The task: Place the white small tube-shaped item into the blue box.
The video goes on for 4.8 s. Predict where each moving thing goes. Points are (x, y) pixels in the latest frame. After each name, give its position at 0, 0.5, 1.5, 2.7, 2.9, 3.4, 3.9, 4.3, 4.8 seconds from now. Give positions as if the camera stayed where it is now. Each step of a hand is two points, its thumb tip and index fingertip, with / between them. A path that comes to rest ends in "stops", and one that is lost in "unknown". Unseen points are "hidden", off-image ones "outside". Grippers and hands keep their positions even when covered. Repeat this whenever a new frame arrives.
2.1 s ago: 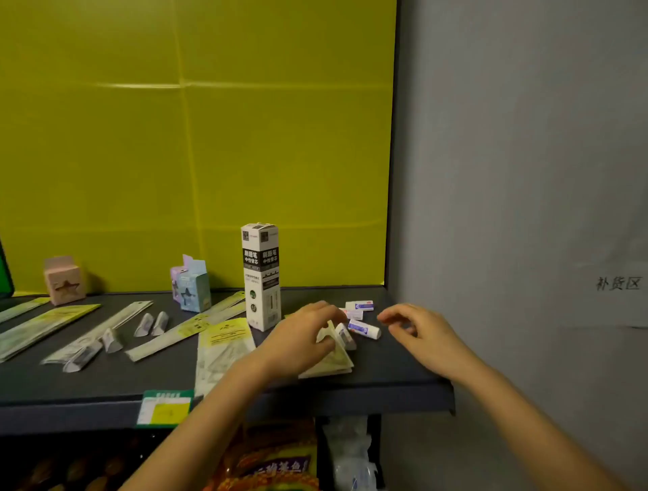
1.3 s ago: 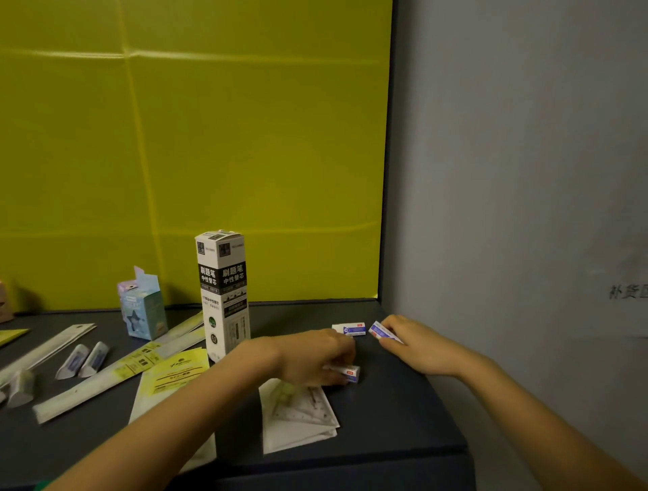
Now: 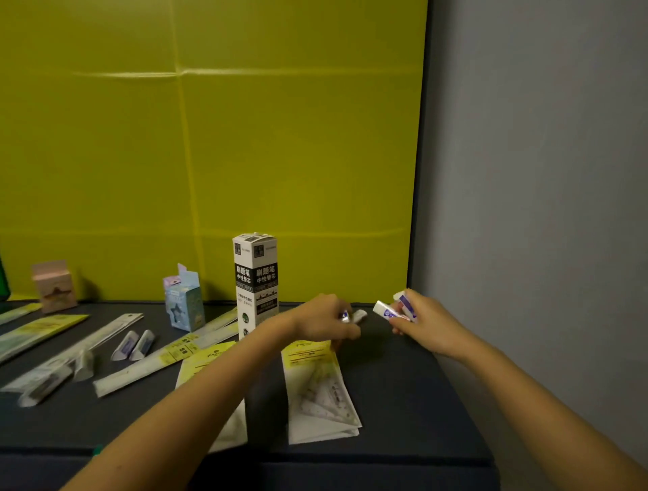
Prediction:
white eraser with blue label: (405, 305) (248, 320) outside outside outside outside outside outside outside
white eraser with blue label: (388, 312) (215, 341) outside outside outside outside hidden hidden hidden
pair of white erasers: (353, 317) (94, 342) hidden outside outside outside outside outside outside
left hand: (355, 333)/(349, 334) (100, 353)/(108, 353) unknown
right hand: (388, 317)/(388, 305) (209, 341)/(228, 336) outside outside outside outside outside outside outside

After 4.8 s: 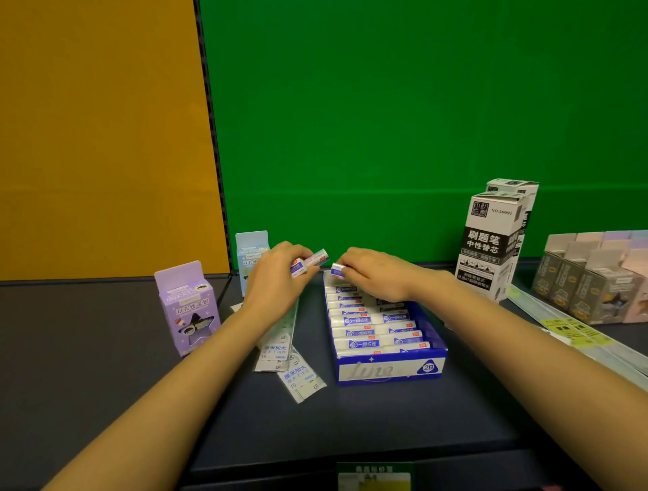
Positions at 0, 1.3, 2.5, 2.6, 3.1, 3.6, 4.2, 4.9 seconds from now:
pair of white erasers: (309, 263) (323, 274) (355, 291) (356, 293) (358, 295) (356, 293) hidden hidden
pair of white erasers: (572, 371) (572, 371) (572, 371) (572, 371) (572, 371) (572, 371) (572, 371) (572, 384)
pair of white erasers: (543, 344) (543, 344) (543, 344) (543, 344) (543, 344) (543, 344) (552, 342) (562, 340)
left hand: (317, 262)/(313, 253) (343, 275)/(338, 265) (357, 288)/(356, 272) (356, 289)/(355, 277) (362, 284)/(358, 279) (353, 290)/(355, 280) (380, 268)/(375, 268) (598, 395)/(561, 347)
right hand: (339, 269)/(338, 272) (336, 270)/(330, 263) (388, 289)/(375, 281) (389, 287)/(375, 281) (387, 284)/(373, 279) (383, 287)/(376, 287) (426, 302)/(397, 284) (545, 348)/(527, 327)

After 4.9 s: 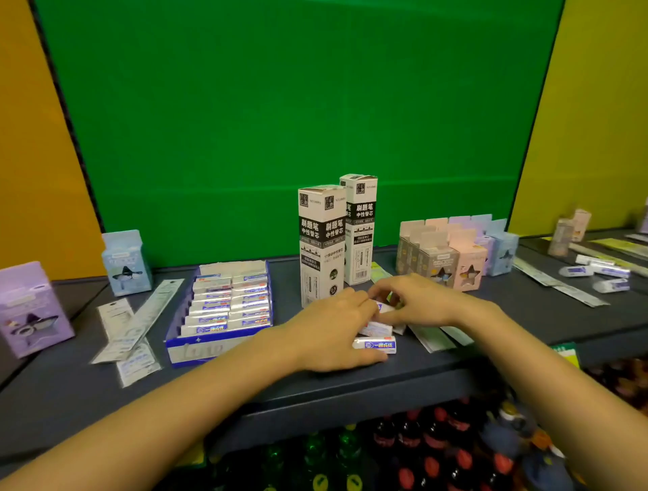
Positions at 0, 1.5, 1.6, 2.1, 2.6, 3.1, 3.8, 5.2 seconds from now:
pair of white erasers: (375, 343) (233, 275) (212, 277) (166, 269) (188, 267) (178, 267) (165, 268) (187, 278)
pair of white erasers: (385, 309) (375, 284) (374, 290) (257, 274) (249, 280) (254, 281) (209, 271) hidden
left hand: (388, 349)/(377, 314) (246, 287)/(246, 275) (225, 289)/(225, 278) (185, 278)/(173, 276) (203, 273)/(185, 281) (195, 269)/(175, 274) (180, 269)/(163, 276) (206, 280)/(209, 270)
right hand: (369, 317)/(365, 301) (370, 289)/(369, 288) (368, 297)/(367, 298) (242, 278)/(241, 269) (238, 283)/(235, 271) (240, 287)/(237, 280) (201, 275)/(198, 269) (196, 269)/(194, 262)

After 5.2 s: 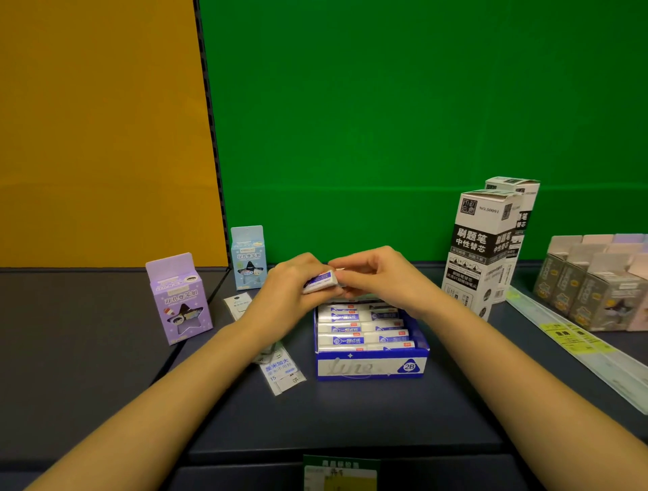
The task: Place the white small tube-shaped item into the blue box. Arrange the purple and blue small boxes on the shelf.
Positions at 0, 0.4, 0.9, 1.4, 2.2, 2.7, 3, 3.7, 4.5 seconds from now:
pair of white erasers: (320, 281) (316, 276) (337, 291) (338, 300) (347, 302) (347, 302) hidden hidden hidden
small purple box: (180, 300) (180, 300) (180, 300) (180, 300) (180, 300) (180, 300) (180, 300) (182, 301) (151, 232)
small light blue box: (249, 259) (249, 259) (249, 259) (249, 259) (249, 259) (249, 259) (249, 259) (249, 259) (248, 240)
left hand: (344, 287)/(342, 276) (339, 280)/(312, 287) (339, 289)/(337, 286) (343, 301)/(347, 285) (344, 311)/(354, 289) (339, 301)/(349, 283) (282, 270)/(286, 271) (197, 317)/(176, 284) (171, 253)/(162, 223)
right hand: (333, 274)/(325, 265) (379, 277)/(369, 266) (383, 300)/(374, 289) (384, 301)/(372, 289) (390, 305)/(374, 305) (382, 301)/(372, 295) (355, 286)/(340, 278) (260, 272)/(277, 242) (243, 243)/(269, 220)

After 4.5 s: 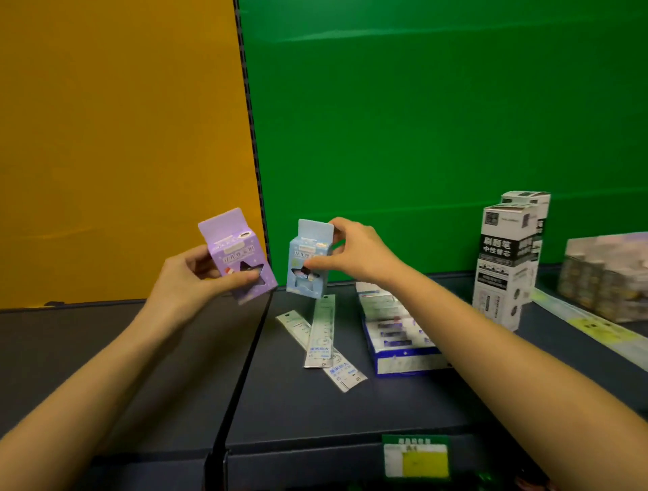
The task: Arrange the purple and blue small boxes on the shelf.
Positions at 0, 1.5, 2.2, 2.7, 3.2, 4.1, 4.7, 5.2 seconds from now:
small purple box: (239, 258) outside outside outside stops
small light blue box: (309, 260) outside outside outside outside stops
left hand: (254, 274)/(247, 250) outside outside outside outside outside outside outside
right hand: (305, 263)/(321, 242) outside outside outside outside outside outside outside

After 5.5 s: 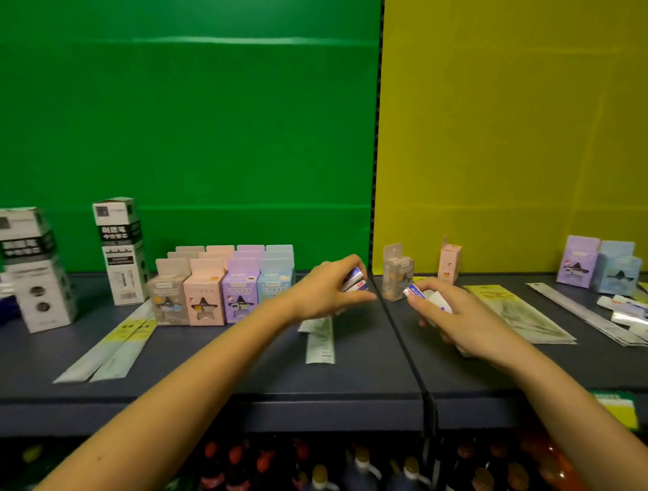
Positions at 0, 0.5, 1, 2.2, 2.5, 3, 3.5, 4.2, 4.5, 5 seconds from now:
pair of white erasers: (426, 298) (161, 312) outside outside outside outside outside hidden hidden hidden
pair of white erasers: (353, 280) (6, 338) outside outside outside outside outside outside outside outside
left hand: (377, 293)/(365, 280) (25, 343)/(34, 334) outside outside outside outside outside outside outside outside
right hand: (407, 290)/(401, 292) (157, 314)/(151, 329) outside outside outside outside outside outside outside outside

